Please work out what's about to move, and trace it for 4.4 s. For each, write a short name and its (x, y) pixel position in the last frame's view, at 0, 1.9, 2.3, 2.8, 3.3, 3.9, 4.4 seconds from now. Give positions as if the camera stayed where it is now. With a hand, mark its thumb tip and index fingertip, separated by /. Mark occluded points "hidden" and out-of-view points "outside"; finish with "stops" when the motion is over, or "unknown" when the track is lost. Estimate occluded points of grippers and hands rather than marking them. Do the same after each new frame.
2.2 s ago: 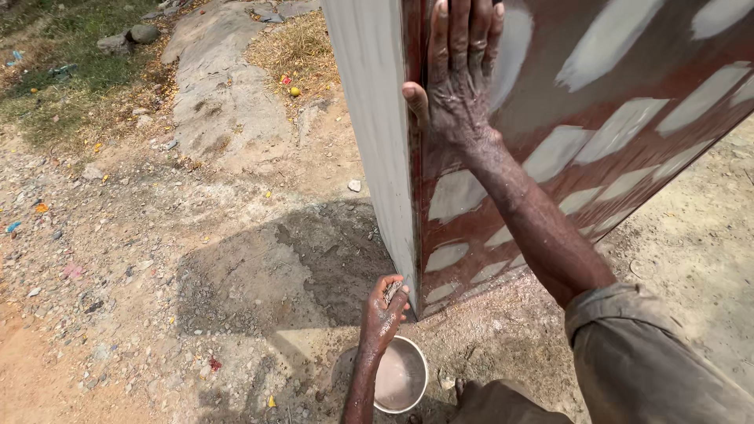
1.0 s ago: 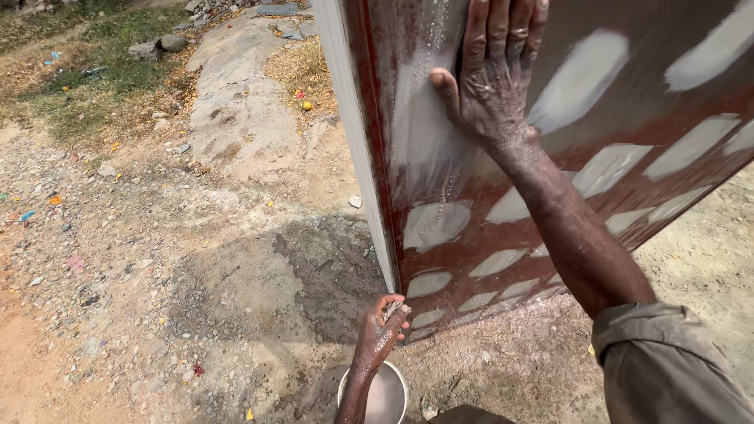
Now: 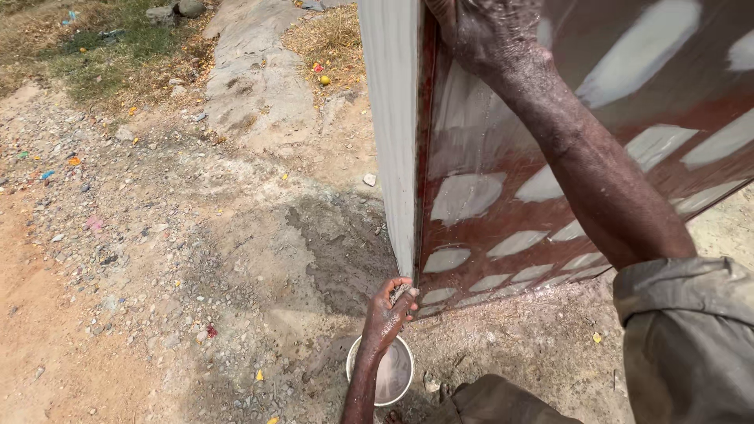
black sandpaper pad: hidden (459, 137) (457, 140) (453, 143) (475, 130) (442, 138) hidden
small wet grey rag: (401, 293) (394, 310) (379, 313) (368, 327) (348, 344) (347, 346) (362, 340)
left hand: (411, 294)/(408, 283) (406, 309)/(403, 298) (389, 311)/(388, 302) (378, 324)/(378, 315) (362, 341)/(361, 333) (360, 345)/(359, 336) (375, 339)/(373, 330)
right hand: (437, 63)/(457, 9) (413, 162)/(432, 111) (423, 130)/(449, 81) (420, 148)/(460, 107) (412, 158)/(457, 132) (406, 154)/(451, 128) (430, 85)/(457, 39)

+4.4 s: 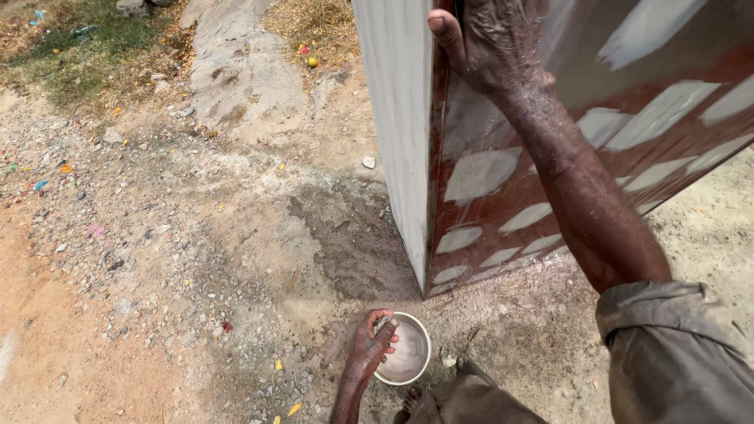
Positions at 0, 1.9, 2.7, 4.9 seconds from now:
black sandpaper pad: hidden hidden (489, 343) (470, 349)
small wet grey rag: (382, 324) (461, 332) (436, 382) hidden
left hand: (395, 322)/(392, 313) (475, 328)/(470, 320) (439, 367)/(435, 370) (455, 122)/(491, 98)
right hand: (438, 56)/(463, 2) (492, 161)/(495, 131) (491, 343)/(479, 330) (459, 334)/(460, 339)

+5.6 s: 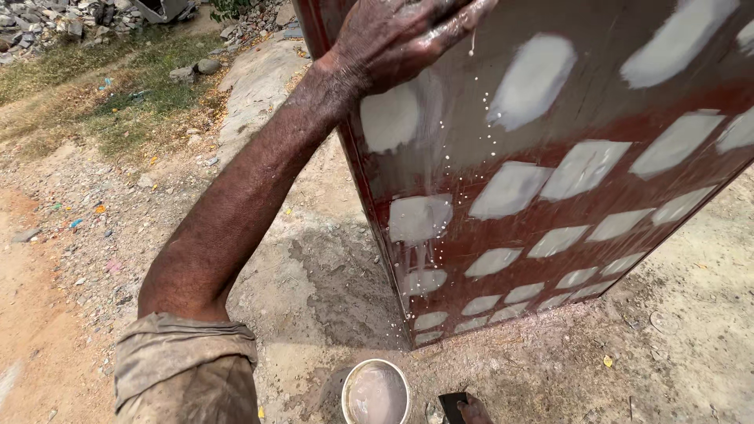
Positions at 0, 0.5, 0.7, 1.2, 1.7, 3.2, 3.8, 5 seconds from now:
black sandpaper pad: (454, 408) (459, 413) (472, 420) (480, 422) (481, 408) (388, 136) (439, 80) (446, 76)
small wet grey rag: hidden hidden hidden hidden hidden (304, 423) (314, 423) (324, 414)
left hand: (450, 58)/(484, 34) (446, 136)/(482, 118) (438, 209)/(467, 189) (433, 229)/(453, 223) unknown
right hand: (449, 385)/(453, 385) (457, 393)/(457, 395) (472, 402)/(470, 402) (481, 410)/(483, 407) (472, 398)/(493, 377) (348, 154)/(375, 123) (393, 101)/(427, 65) (396, 138)/(436, 118)

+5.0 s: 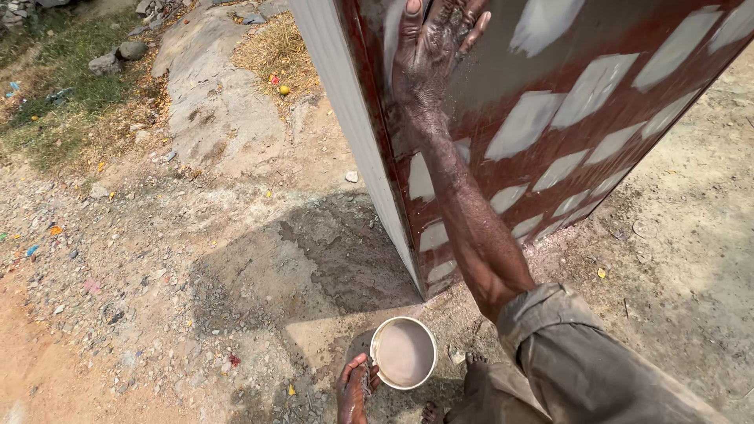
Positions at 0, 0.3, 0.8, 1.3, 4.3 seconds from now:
black sandpaper pad: (454, 1) outside (434, 101) hidden (486, 297)
small wet grey rag: (365, 377) (377, 360) (384, 355) (389, 355) hidden
left hand: (363, 355)/(366, 348) (373, 341)/(376, 334) (379, 336)/(381, 331) (387, 340)/(388, 334) unknown
right hand: (396, 86)/(434, 58) (403, 57)/(447, 21) (394, 91)/(438, 51) (406, 58)/(442, 12) (482, 291)/(476, 279)

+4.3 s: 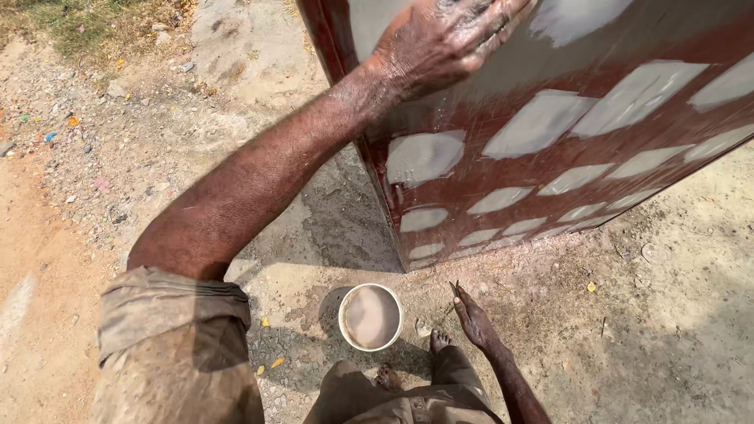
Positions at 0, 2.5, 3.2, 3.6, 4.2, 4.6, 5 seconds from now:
black sandpaper pad: (456, 294) (407, 347) (438, 291) (413, 180) (426, 181) (413, 196) (410, 190)
small wet grey rag: hidden hidden (356, 225) (349, 223) (337, 320) (354, 318) (359, 327)
right hand: (452, 288)/(452, 273) (408, 342)/(411, 333) (438, 294)/(459, 283) (372, 186)/(403, 162) (388, 207)/(409, 175) (374, 211)/(401, 180) (368, 201)/(398, 169)

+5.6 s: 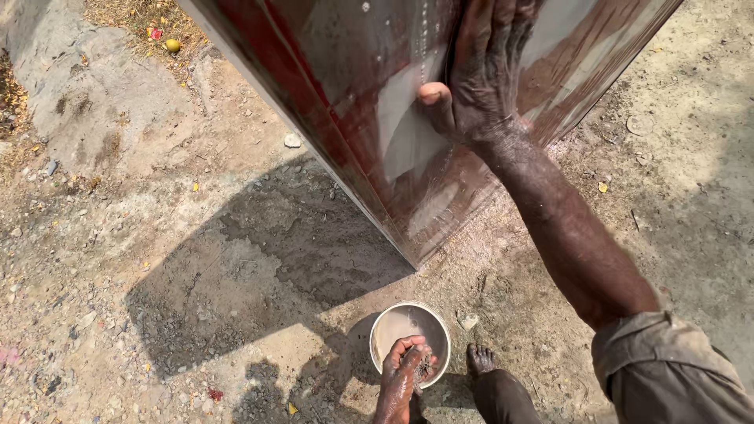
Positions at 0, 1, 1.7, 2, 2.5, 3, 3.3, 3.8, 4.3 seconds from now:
black sandpaper pad: (462, 41) (438, 35) (424, 63) (418, 180) (459, 135) (485, 50) (416, 171) (423, 182) (464, 106)
small wet grey rag: (422, 364) (445, 351) (425, 367) (425, 363) (415, 366) (435, 359) (440, 357) (431, 363) (424, 364)
left hand: (421, 343)/(422, 340) (452, 336)/(451, 330) (427, 349)/(428, 343) (425, 346)/(425, 340) (416, 345)/(419, 343) (437, 340)/(438, 336) (440, 338)/(441, 335) (432, 346)/(433, 340) (428, 347)/(428, 341)
right hand: (426, 118)/(478, 39) (419, 145)/(452, 65) (398, 185)/(403, 120) (368, 228)/(372, 169) (408, 183)/(448, 117) (433, 146)/(471, 72) (372, 220)/(375, 167) (380, 227)/(391, 171) (419, 151)/(467, 98)

